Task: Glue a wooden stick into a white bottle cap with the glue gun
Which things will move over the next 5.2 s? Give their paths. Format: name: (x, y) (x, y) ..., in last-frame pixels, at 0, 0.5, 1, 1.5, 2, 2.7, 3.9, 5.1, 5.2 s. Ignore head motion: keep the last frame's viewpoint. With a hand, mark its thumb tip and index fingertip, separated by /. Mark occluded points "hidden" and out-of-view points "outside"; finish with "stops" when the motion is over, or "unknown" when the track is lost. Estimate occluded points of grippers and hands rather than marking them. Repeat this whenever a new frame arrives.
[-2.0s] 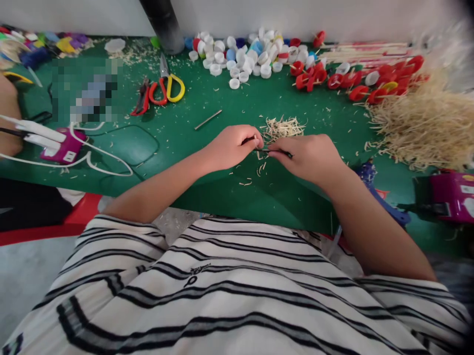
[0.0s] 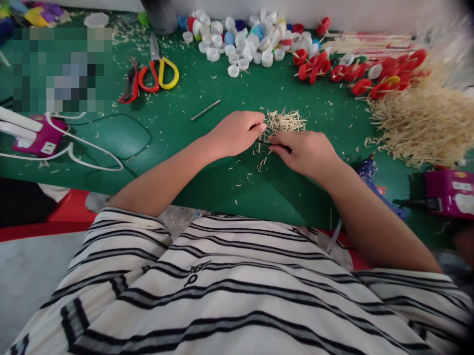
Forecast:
black craft knife: (274, 145) (276, 147) (278, 157) (269, 145) (269, 146) (269, 154) (272, 157) (268, 148) (270, 149)
right hand: (274, 147)/(270, 146) (274, 150)/(271, 149) (277, 157)/(274, 157) (269, 147)/(277, 148) (270, 149)/(277, 149) (271, 159)/(279, 158) (273, 160)/(280, 160) (270, 152)/(278, 152) (271, 153)/(279, 153)

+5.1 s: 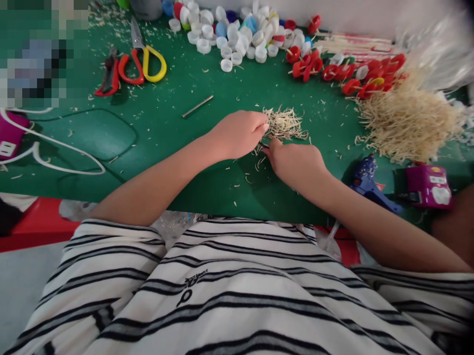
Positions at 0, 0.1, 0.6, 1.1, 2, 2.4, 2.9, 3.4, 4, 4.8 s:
left hand: (263, 126)/(256, 138) (265, 127)/(258, 139) (257, 128)/(246, 134) (262, 131)/(251, 140) (265, 127)/(254, 137) (263, 126)/(253, 134) (263, 126)/(252, 134) (262, 126)/(252, 135) (263, 129)/(254, 137) (261, 127)/(253, 133)

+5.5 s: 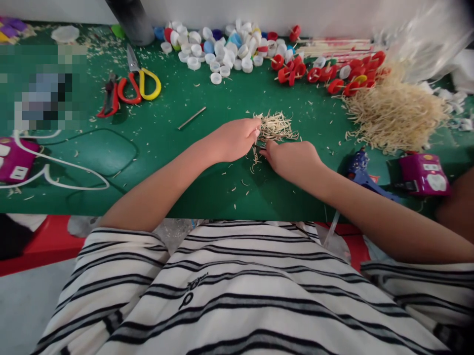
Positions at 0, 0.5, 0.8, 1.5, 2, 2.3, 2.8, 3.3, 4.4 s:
black craft knife: (262, 148) (264, 154) (268, 158) (287, 149) (245, 229) (243, 226) (236, 226) (252, 222) (228, 229)
left hand: (256, 133)/(250, 138) (256, 136)/(250, 145) (258, 138)/(253, 148) (257, 133)/(251, 145) (258, 134)/(254, 147) (258, 132)/(252, 145) (258, 132)/(252, 146) (258, 133)/(249, 144) (256, 132)/(248, 142)
right hand: (263, 152)/(271, 152) (266, 157)/(272, 158) (270, 161)/(276, 162) (285, 155)/(287, 147) (254, 228)/(239, 224) (245, 227)/(230, 220) (246, 223)/(233, 224) (250, 224)/(249, 220) (236, 220)/(237, 225)

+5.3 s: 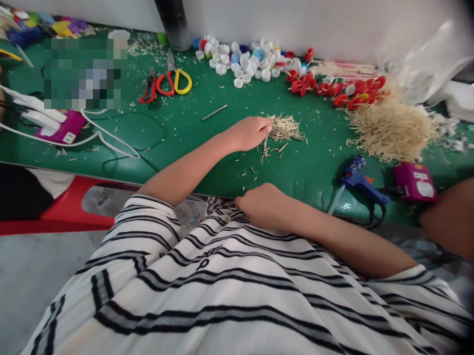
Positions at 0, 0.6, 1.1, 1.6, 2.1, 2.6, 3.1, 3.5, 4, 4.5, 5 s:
black craft knife: hidden hidden (247, 203) (231, 220) (241, 205) (306, 129) (295, 125) (289, 127) (283, 141) stops
right hand: (251, 208)/(247, 213) (242, 210)/(239, 209) (244, 198)/(229, 194) (231, 220)/(225, 221) (238, 205)/(229, 209) (294, 132)/(292, 132) (286, 131)/(291, 124) (286, 132)/(282, 126) (280, 141)/(272, 141) stops

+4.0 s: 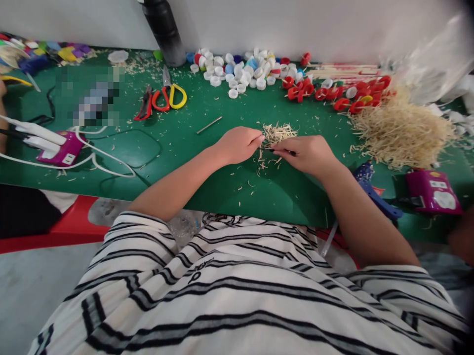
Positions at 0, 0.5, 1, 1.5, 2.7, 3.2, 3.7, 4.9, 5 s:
right hand: (277, 151)/(270, 151) (276, 155)/(271, 155) (276, 153)/(270, 152) (277, 157)/(273, 157) (277, 155)/(274, 155) (277, 155)/(271, 152) (276, 152)/(270, 150) (278, 158)/(276, 159) (277, 157)/(275, 157)

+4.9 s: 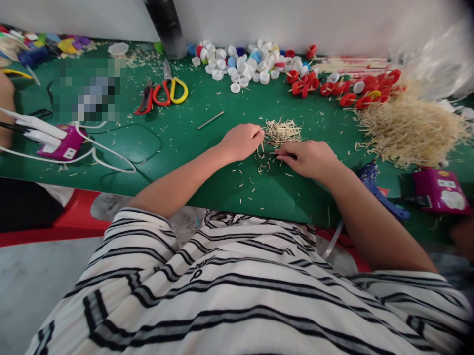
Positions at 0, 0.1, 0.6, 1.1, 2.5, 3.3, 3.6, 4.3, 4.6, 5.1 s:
right hand: (280, 156)/(278, 156) (280, 155)/(277, 155) (279, 155)/(276, 154) (278, 150)/(273, 148) (280, 155)/(276, 154) (282, 152)/(278, 152) (282, 154)/(279, 155) (281, 153)/(277, 152) (283, 155)/(280, 156) (283, 156)/(281, 157)

